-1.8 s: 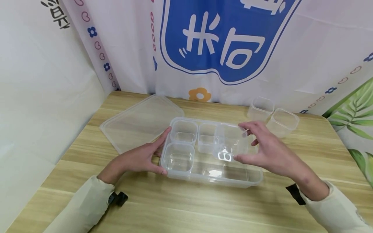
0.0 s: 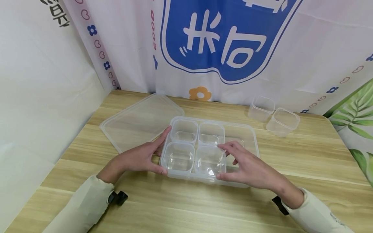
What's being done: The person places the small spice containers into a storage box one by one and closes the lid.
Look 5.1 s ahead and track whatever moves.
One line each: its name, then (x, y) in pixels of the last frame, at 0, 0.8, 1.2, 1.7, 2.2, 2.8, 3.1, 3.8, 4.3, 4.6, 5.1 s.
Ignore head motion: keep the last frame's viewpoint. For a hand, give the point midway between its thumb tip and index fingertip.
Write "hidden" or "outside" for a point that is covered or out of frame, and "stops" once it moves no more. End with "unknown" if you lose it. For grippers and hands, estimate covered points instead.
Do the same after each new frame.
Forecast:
right hand: (211, 160) (212, 160) (221, 150) (253, 129) (278, 117) (283, 118) (284, 118) (281, 121) (284, 121) (283, 121) (281, 123)

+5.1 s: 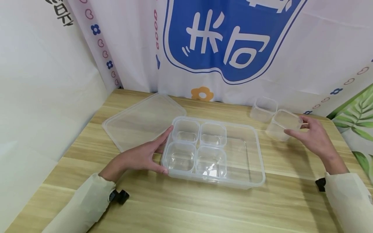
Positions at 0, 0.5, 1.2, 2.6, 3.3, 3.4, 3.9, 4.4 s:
small clear plastic container: (284, 125) (280, 121) (272, 116) (245, 135) (242, 138) stops
right hand: (284, 124) (283, 119) (276, 116) (247, 132) (241, 137) stops

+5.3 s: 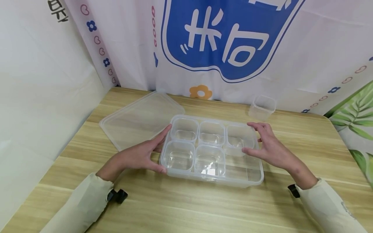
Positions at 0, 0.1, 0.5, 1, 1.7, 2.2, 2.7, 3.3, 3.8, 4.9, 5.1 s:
small clear plastic container: (262, 107) (262, 107) (262, 107) (262, 107) (263, 109) (264, 108) (261, 110) (260, 109) (264, 108) (265, 120) (262, 127)
right hand: (240, 137) (240, 137) (250, 121) (263, 109) (265, 103) (263, 104) (262, 104) (257, 105) (264, 103) (268, 118) (266, 126)

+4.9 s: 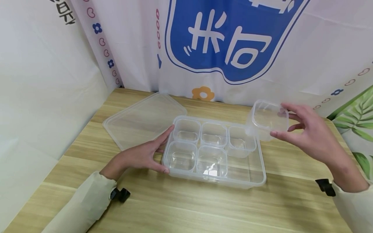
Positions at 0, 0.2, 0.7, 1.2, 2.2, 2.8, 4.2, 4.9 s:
small clear plastic container: (268, 120) (265, 128) (262, 142) (254, 154) (246, 163) (244, 165) stops
right hand: (270, 119) (269, 127) (263, 141) (255, 153) (246, 161) (244, 162) (247, 157) (250, 157)

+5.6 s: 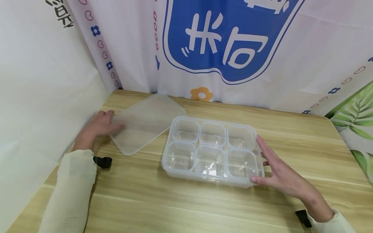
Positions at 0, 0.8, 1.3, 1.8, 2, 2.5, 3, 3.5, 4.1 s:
translucent storage box lid: (144, 124) (145, 123) (145, 117) (148, 109) (150, 106) (154, 97) (167, 76) (206, 81) (216, 93)
left hand: (114, 117) (113, 118) (107, 102) (105, 90) (108, 87) (112, 80) (115, 62) (145, 56) (153, 65)
right hand: (249, 158) (250, 158) (250, 158) (249, 157) (249, 157) (252, 154) (259, 124) (248, 101) (259, 103)

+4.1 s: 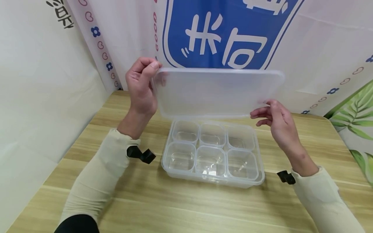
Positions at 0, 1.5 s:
translucent storage box lid: (216, 93) (210, 145)
left hand: (153, 66) (175, 115)
right hand: (259, 104) (247, 130)

